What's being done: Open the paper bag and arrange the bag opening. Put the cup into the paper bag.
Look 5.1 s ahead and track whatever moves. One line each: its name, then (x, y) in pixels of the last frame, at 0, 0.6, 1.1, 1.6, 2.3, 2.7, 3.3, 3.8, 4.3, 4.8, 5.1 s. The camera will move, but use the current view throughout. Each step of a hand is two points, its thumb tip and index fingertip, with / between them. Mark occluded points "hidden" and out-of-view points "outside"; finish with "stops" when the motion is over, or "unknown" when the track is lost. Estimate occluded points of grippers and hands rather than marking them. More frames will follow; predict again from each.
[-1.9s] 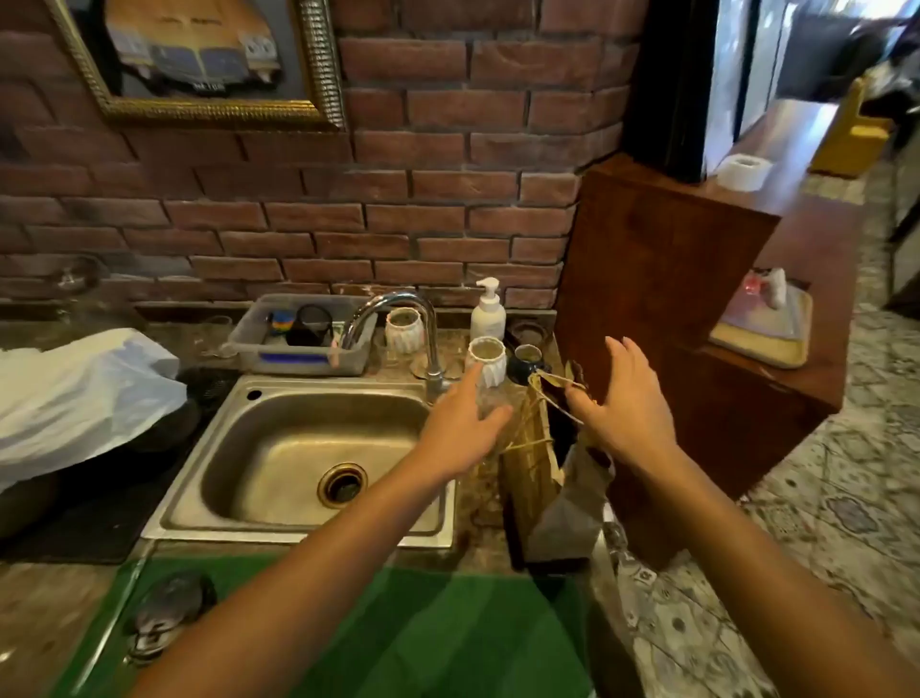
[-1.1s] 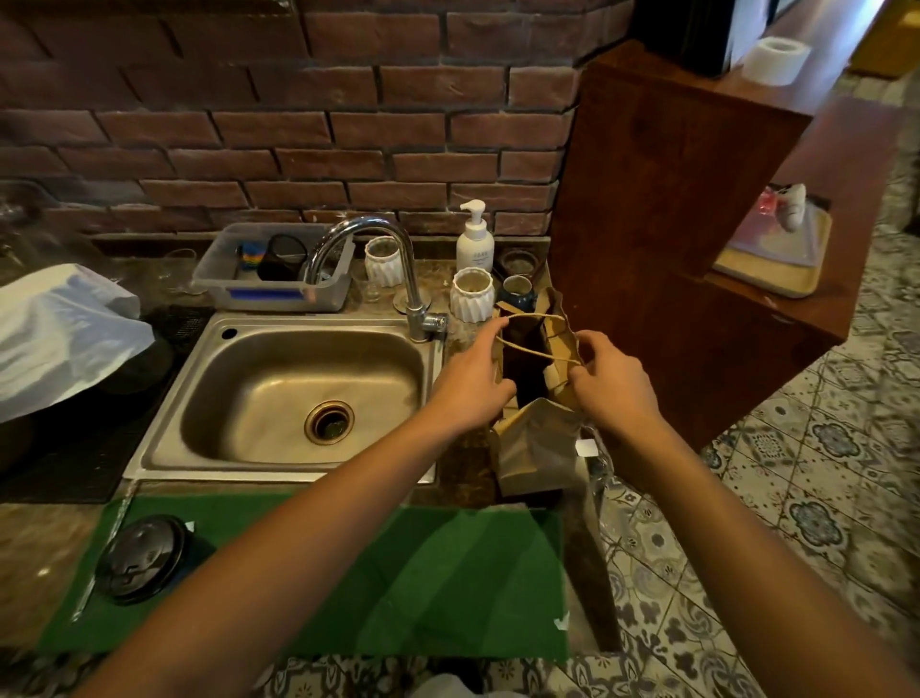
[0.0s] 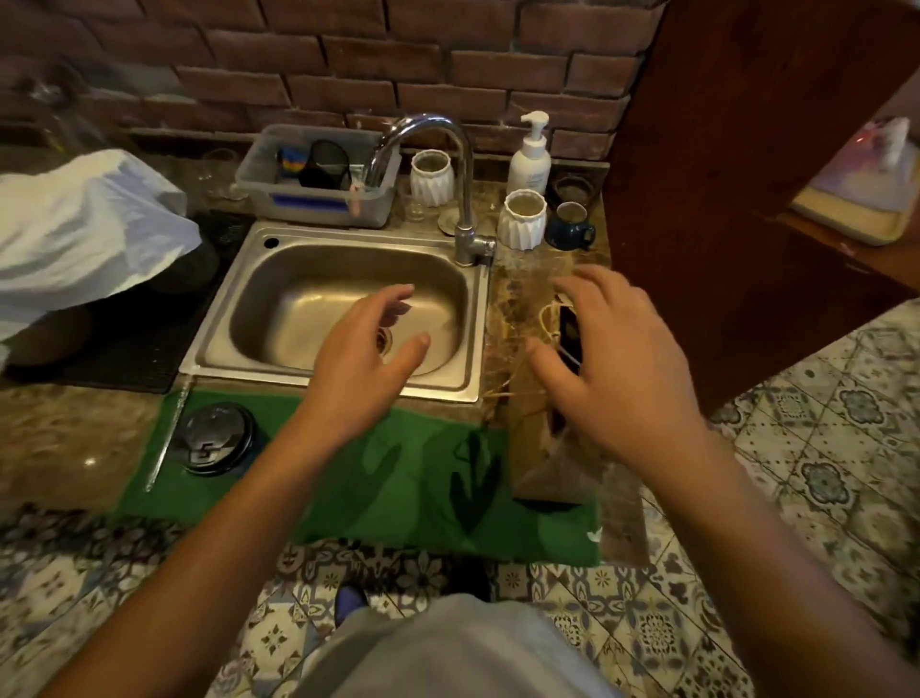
brown paper bag with handles: (551, 410) (596, 405) (596, 405) (596, 405) (596, 405) (596, 405) (596, 405) (556, 425) (561, 417) (548, 425) (551, 422)
blue paper cup with black lid: (223, 440) (223, 440) (208, 441) (157, 429) (229, 394) (516, 408) (704, 333) (736, 336) (753, 329) (716, 349) (734, 337)
left hand: (426, 336)/(412, 287) (84, 440)/(64, 405) (130, 445)/(136, 415) (122, 435)/(161, 399) (208, 380)/(293, 334) (479, 406)/(507, 355) (541, 366)/(524, 330) (571, 366)/(551, 351) (553, 369)/(554, 348) (543, 373)/(536, 330) (534, 381)/(539, 342)
right hand: (526, 336)/(555, 270) (188, 444)/(204, 343) (187, 488)/(215, 380) (144, 474)/(172, 380) (207, 430)/(319, 297) (488, 453)/(521, 332) (736, 323)/(749, 261) (762, 346)/(781, 276) (750, 347)/(789, 278) (735, 336)/(748, 281) (655, 362)/(733, 286)

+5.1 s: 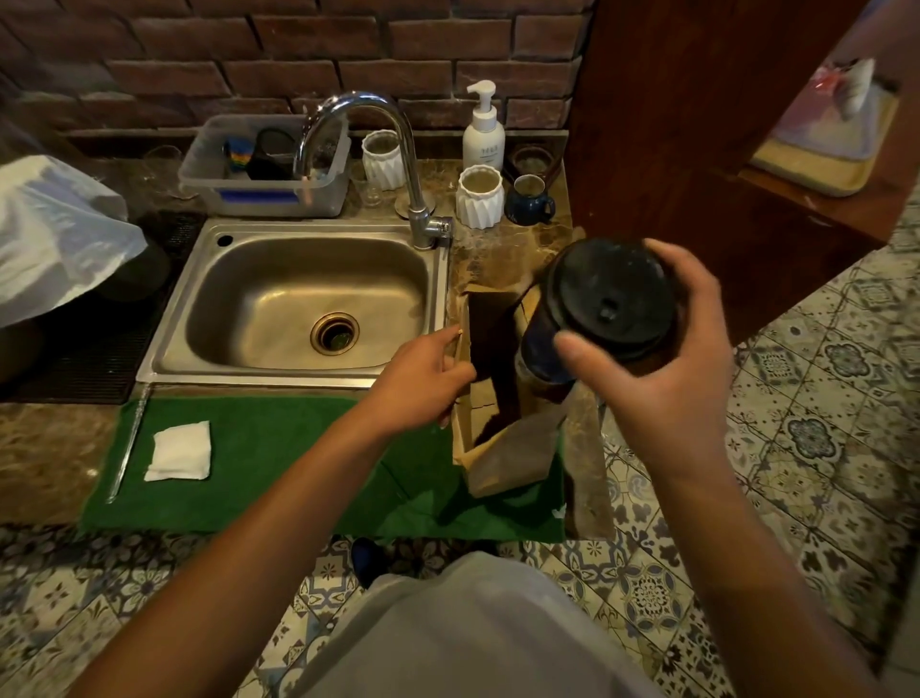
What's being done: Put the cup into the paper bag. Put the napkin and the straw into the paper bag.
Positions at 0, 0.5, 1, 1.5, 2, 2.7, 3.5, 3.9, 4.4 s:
brown paper bag with handles: (507, 403) (490, 417) (487, 405) (479, 403) (478, 406) (470, 401) (457, 414) (467, 401) (467, 401)
blue paper cup with black lid: (594, 312) (516, 323) (490, 363) (464, 371) (419, 385) (388, 390) (388, 390) hidden hidden
left hand: (470, 365)/(476, 324) (448, 381)/(461, 332) (432, 380)/(434, 325) (416, 376)/(402, 302) (402, 375)/(389, 305) (390, 364)/(379, 311) (337, 362)/(320, 329) (164, 432)/(140, 399) (103, 487)/(87, 461)
right hand: (557, 340)/(639, 254) (517, 365)/(534, 257) (510, 416)/(494, 312) (507, 410)/(466, 317) (470, 414)/(440, 343) (447, 356)/(428, 336) (362, 307)/(336, 299) (191, 406)/(187, 348) (157, 470)/(188, 420)

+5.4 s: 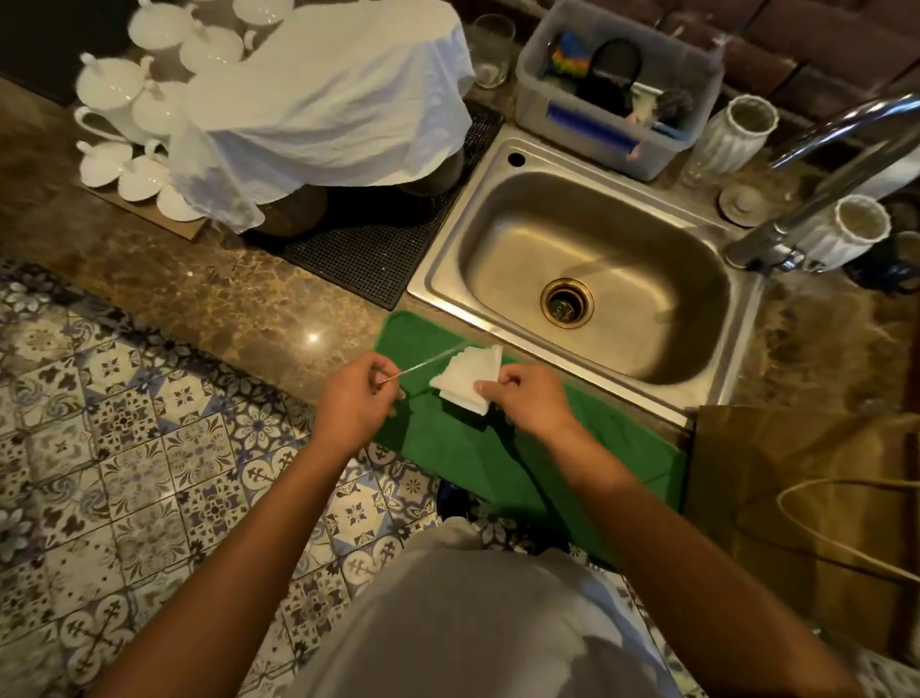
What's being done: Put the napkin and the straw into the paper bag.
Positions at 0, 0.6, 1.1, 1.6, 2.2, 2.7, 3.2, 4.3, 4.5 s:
brown paper bag with handles: (808, 518) (808, 518) (808, 518) (808, 518) (808, 518) (816, 544) (805, 501) (808, 500) (816, 503)
white folded napkin: (469, 377) (603, 441) (633, 454) (717, 490) outside outside outside outside outside
straw in clear wrapper: (421, 366) (504, 383) (500, 386) (486, 381) (817, 450) (883, 577) (893, 494) (919, 491) outside
left hand: (393, 382)/(396, 378) (523, 407)/(490, 397) (492, 413)/(491, 399) (483, 395)/(480, 389) (848, 466)/(868, 477) outside outside/(880, 523) outside/(863, 512) outside/(881, 533)
right hand: (477, 386)/(496, 405) (602, 441)/(613, 458) (622, 450)/(643, 471) (692, 475)/(696, 488) outside outside outside outside outside

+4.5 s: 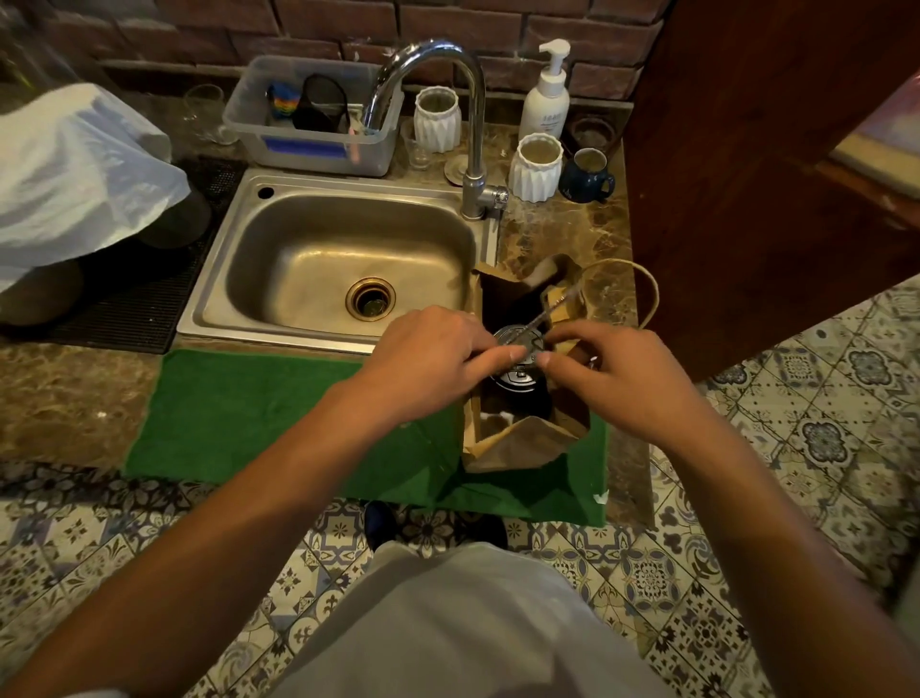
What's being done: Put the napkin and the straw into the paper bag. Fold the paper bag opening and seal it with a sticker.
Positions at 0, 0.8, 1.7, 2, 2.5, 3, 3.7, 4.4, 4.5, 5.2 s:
straw in clear wrapper: (529, 328) (560, 335) hidden hidden hidden hidden hidden hidden hidden hidden
left hand: (528, 344)/(492, 365) (525, 409)/(515, 338) (483, 365)/(503, 330) (481, 348)/(501, 321) (521, 333)/(533, 304) (472, 287)/(483, 237) (507, 344)/(514, 328) (487, 268)/(513, 314) (503, 300)/(511, 321) (512, 334)/(501, 323)
right hand: (538, 351)/(540, 335) (607, 302)/(584, 315) (585, 339)/(573, 324) (577, 373)/(604, 344) (523, 419)/(602, 328) (582, 389)/(599, 347) (613, 365)/(605, 337) (591, 358)/(587, 330) (593, 361)/(589, 332) (585, 338)/(590, 315)

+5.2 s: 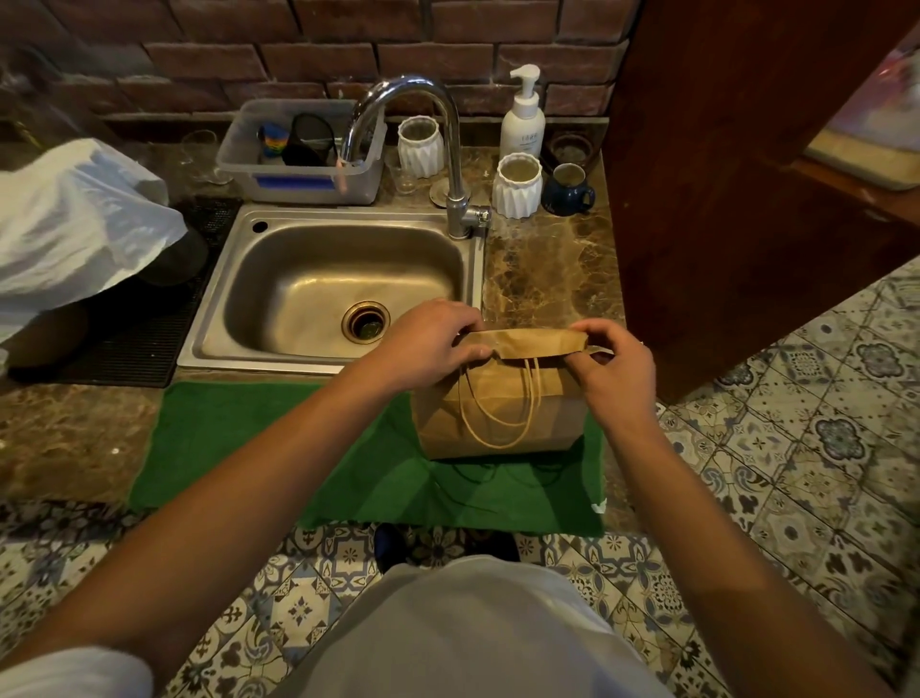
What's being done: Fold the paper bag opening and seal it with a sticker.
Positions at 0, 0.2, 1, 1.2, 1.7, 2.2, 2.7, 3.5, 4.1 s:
brown paper bag with handles: (503, 391) (502, 391) (502, 395) (500, 394) (500, 380) (501, 371) (501, 373) (501, 384) (501, 385)
small white sticker: (631, 348) (631, 348) (631, 348) (631, 349) (630, 350) (630, 351) (630, 319) (493, 350) (486, 345)
left hand: (492, 348)/(482, 338) (489, 343)/(479, 335) (475, 357)/(470, 368) (474, 355)/(469, 355) (462, 343)/(459, 342) (458, 346)/(450, 354) (465, 355)/(453, 367) (472, 363)/(488, 355) (492, 345)/(492, 356)
right hand: (564, 348)/(566, 325) (549, 365)/(551, 320) (527, 353)/(530, 334) (533, 347)/(545, 336) (590, 327)/(592, 317) (630, 349)/(636, 355) (639, 320)/(639, 319) (482, 345)/(498, 351) (480, 345)/(512, 354)

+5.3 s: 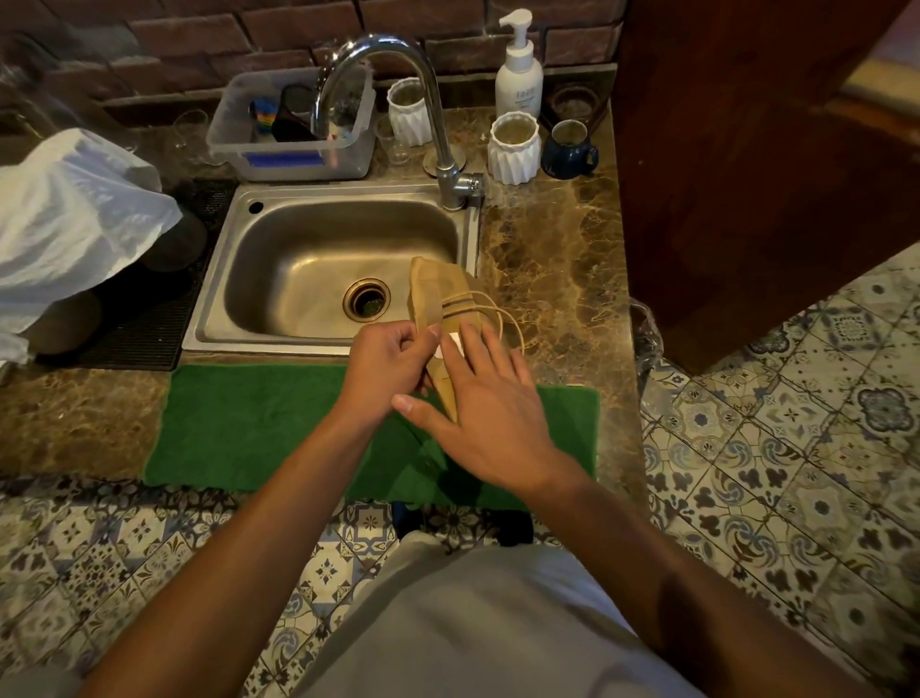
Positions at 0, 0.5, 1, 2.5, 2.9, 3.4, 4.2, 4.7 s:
brown paper bag with handles: (454, 345) (446, 352) (437, 350) (448, 350) (445, 348) (446, 346) (460, 402) (506, 412)
small white sticker: (453, 343) (437, 347) (438, 349) (432, 356) (432, 353) (437, 353) (454, 378) (477, 376)
left hand: (437, 325)/(431, 361) (432, 328)/(427, 365) (430, 343)/(431, 359) (419, 345)/(415, 364) (420, 343)/(420, 358) (422, 343)/(421, 362) (451, 363)/(430, 378) (468, 371)/(470, 359)
right hand: (401, 395)/(449, 324) (414, 382)/(448, 325) (432, 385)/(442, 339) (411, 382)/(459, 326) (408, 396)/(455, 336) (398, 410)/(429, 346) (457, 354)/(457, 273) (508, 360)/(512, 355)

